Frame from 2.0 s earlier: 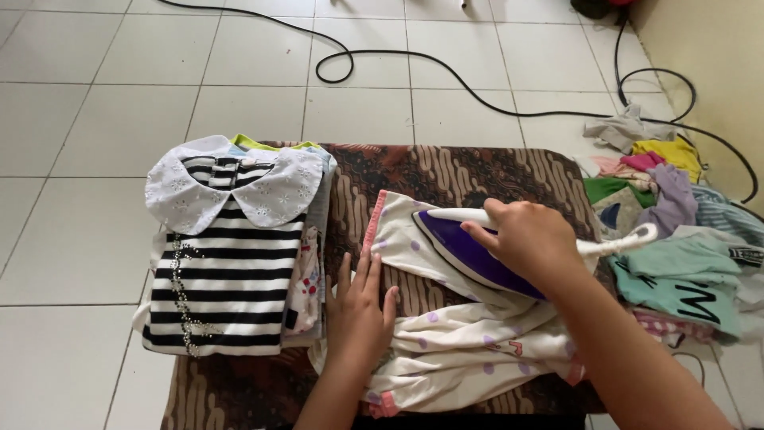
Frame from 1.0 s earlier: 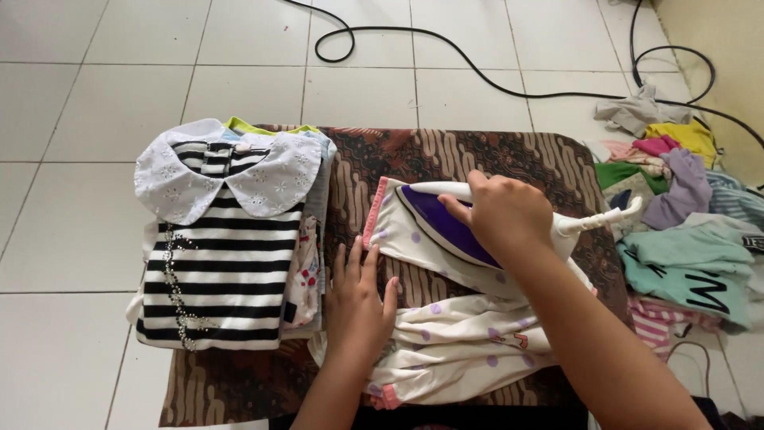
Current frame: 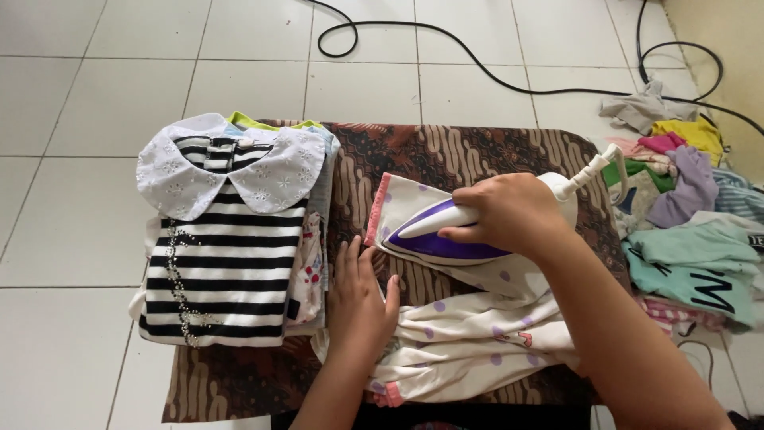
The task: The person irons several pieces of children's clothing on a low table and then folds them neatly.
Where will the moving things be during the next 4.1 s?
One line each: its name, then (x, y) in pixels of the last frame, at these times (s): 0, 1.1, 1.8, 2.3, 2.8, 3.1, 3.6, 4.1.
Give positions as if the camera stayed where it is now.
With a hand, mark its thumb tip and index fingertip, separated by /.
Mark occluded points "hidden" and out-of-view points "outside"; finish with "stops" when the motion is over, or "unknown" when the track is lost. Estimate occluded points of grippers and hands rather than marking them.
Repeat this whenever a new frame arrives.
left hand: (394, 278)/(370, 249) (395, 280)/(356, 232) (393, 278)/(372, 246) (394, 279)/(374, 249) (394, 281)/(366, 238) (394, 280)/(365, 238) (395, 279)/(380, 241) (395, 280)/(383, 245)
right hand: (439, 232)/(472, 220) (427, 213)/(463, 207) (426, 219)/(464, 217) (426, 196)/(465, 200) (428, 199)/(470, 206) (427, 217)/(466, 215) (426, 195)/(463, 202) (423, 203)/(468, 206)

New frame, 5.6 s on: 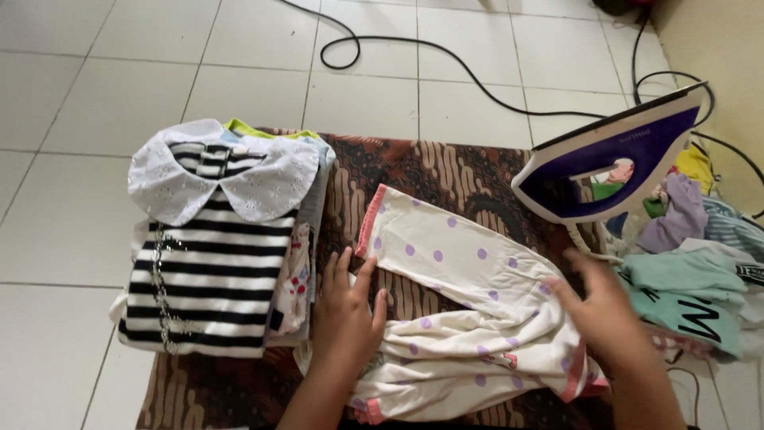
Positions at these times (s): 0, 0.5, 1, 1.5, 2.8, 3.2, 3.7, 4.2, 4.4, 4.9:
white long-sleeved shirt with purple dots: (466, 320) (470, 321) (484, 323) (470, 333) (487, 350) (509, 355) (462, 311) (454, 313) (453, 313) (454, 325)
left hand: (382, 293)/(374, 260) (426, 337)/(409, 319) (393, 349)/(383, 348) (417, 380)/(378, 352) (398, 364)/(392, 352) (337, 382)/(328, 360) (344, 249)/(329, 198) (344, 351)/(349, 318) (335, 361)/(363, 318) (325, 388)/(341, 359)
right hand: (553, 273)/(574, 248) (555, 294)/(551, 289) (577, 292)/(574, 288) (553, 307)/(559, 303) (606, 289)/(605, 277) (714, 317)/(719, 293) (613, 275)/(637, 241) (533, 386)/(532, 346) (572, 371)/(549, 344) (572, 402)/(562, 375)

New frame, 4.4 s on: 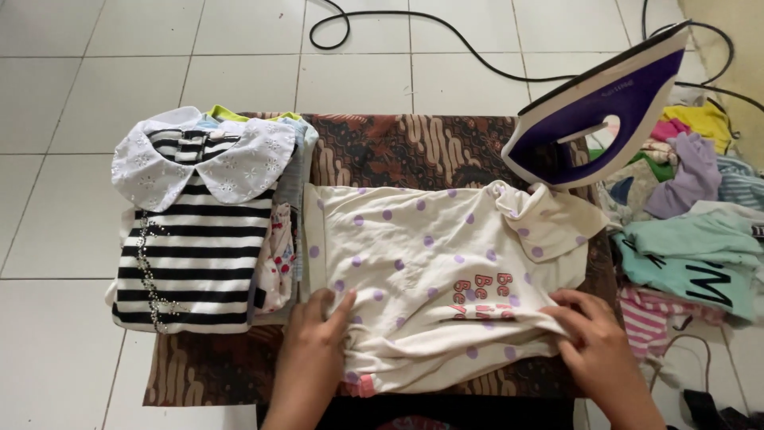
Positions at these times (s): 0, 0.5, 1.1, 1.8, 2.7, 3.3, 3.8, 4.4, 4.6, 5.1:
left hand: (327, 337)/(352, 295) (317, 363)/(333, 335) (410, 350)/(408, 327) (410, 349)/(408, 330) (407, 351)/(406, 334) (363, 287)/(365, 268) (321, 228)/(326, 222) (396, 369)/(390, 344) (376, 359)/(368, 361) (352, 313)/(334, 273)
right hand: (567, 341)/(544, 315) (565, 371)/(557, 345) (575, 262)/(588, 262) (552, 214)/(549, 203) (575, 281)/(585, 278) (592, 234)/(592, 234) (575, 211)/(574, 212) (546, 342)/(552, 324) (551, 354)/(550, 349) (615, 218)/(632, 194)

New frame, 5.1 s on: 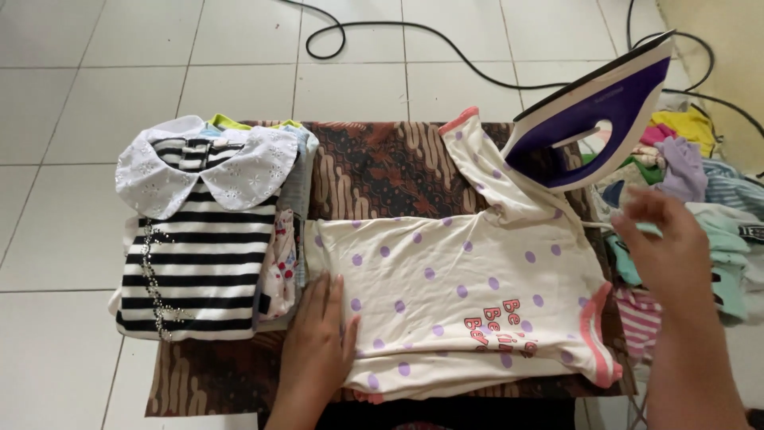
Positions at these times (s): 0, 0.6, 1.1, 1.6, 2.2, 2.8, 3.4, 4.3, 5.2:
purple and white iron: (591, 119) (595, 118) (630, 252) (554, 287) (554, 284) (545, 287) (515, 282) (493, 270) (451, 260)
white long-sleeved shirt with purple dots: (454, 299) (456, 299) (453, 299) (453, 297) (450, 304) (444, 304) (436, 314) (451, 314) (444, 313)
left hand: (356, 317)/(338, 278) (355, 318)/(347, 285) (354, 319)/(346, 287) (355, 317)/(347, 286) (354, 318)/(347, 286) (355, 316)/(348, 285) (356, 318)/(348, 286) (348, 254)/(346, 222) (344, 231)/(340, 227)
right hand: (611, 219)/(626, 196) (609, 151)/(613, 146) (654, 253)/(663, 222) (534, 279)/(550, 263) (519, 274)/(567, 271) (507, 295)/(554, 279) (481, 302)/(529, 283) (458, 285)/(495, 258) (416, 270)/(458, 250)

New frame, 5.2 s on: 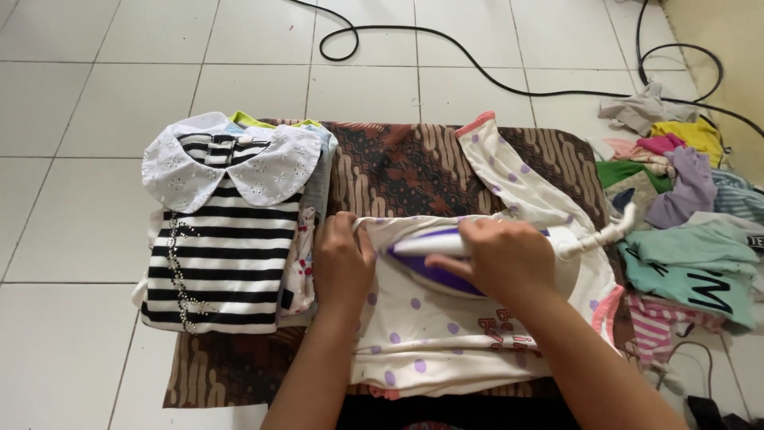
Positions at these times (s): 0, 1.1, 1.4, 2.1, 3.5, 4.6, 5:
purple and white iron: (472, 258) (444, 255) (443, 246) (473, 289) (518, 259) (627, 145) (633, 143)
white long-sleeved shirt with purple dots: (460, 311) (461, 312) (457, 308) (459, 328) (469, 307) (474, 301) (466, 302)
left hand: (360, 228)/(357, 223) (358, 227)/(363, 217) (358, 227)/(362, 218) (358, 226)/(363, 218) (369, 243)/(379, 227) (372, 308)/(360, 282) (337, 331)/(324, 311)
right hand: (434, 267)/(475, 249) (404, 276)/(434, 245) (396, 246)/(436, 230) (439, 305)/(473, 283) (477, 266)/(504, 247) (658, 168)/(646, 166) (617, 226)/(631, 216)

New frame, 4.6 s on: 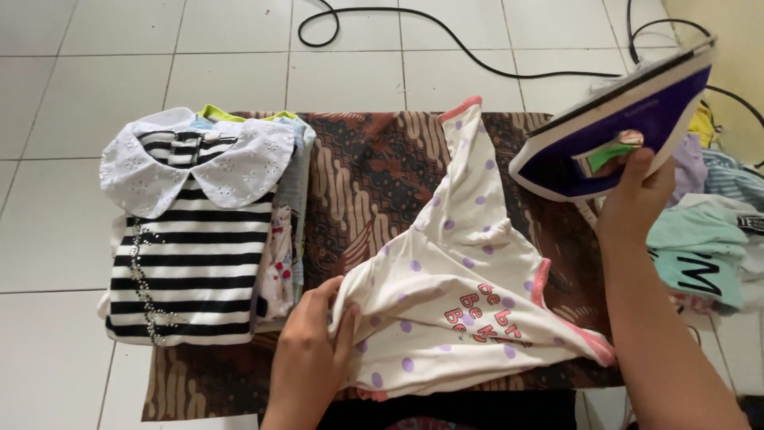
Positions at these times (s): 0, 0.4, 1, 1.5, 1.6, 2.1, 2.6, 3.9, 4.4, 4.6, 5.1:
purple and white iron: (615, 131) (621, 130) (621, 130) (621, 130) (621, 130) (621, 130) (621, 130) (621, 130) (609, 119) (609, 159) (526, 267)
white long-sleeved shirt with purple dots: (460, 299) (452, 299) (429, 304) (441, 286) (450, 283) (436, 263) (428, 262) (435, 269) (437, 274) (436, 276) (427, 278)
left hand: (354, 310)/(341, 283) (319, 335)/(305, 314) (304, 332)/(304, 322) (311, 281)/(307, 270) (310, 250)/(305, 239) (355, 301)/(345, 256) (310, 333)/(280, 347) (296, 341)/(286, 330) (291, 338)/(290, 323) (290, 339)/(286, 323) (290, 338)/(284, 317)
right hand: (647, 154)/(635, 152) (605, 215)/(620, 205) (482, 262)/(482, 257) (568, 205)/(567, 205) (590, 193)/(594, 199) (534, 256)/(531, 216) (553, 293)/(570, 269) (632, 200)/(653, 177) (626, 147)/(619, 146) (625, 161)/(646, 167) (509, 255)/(538, 244)

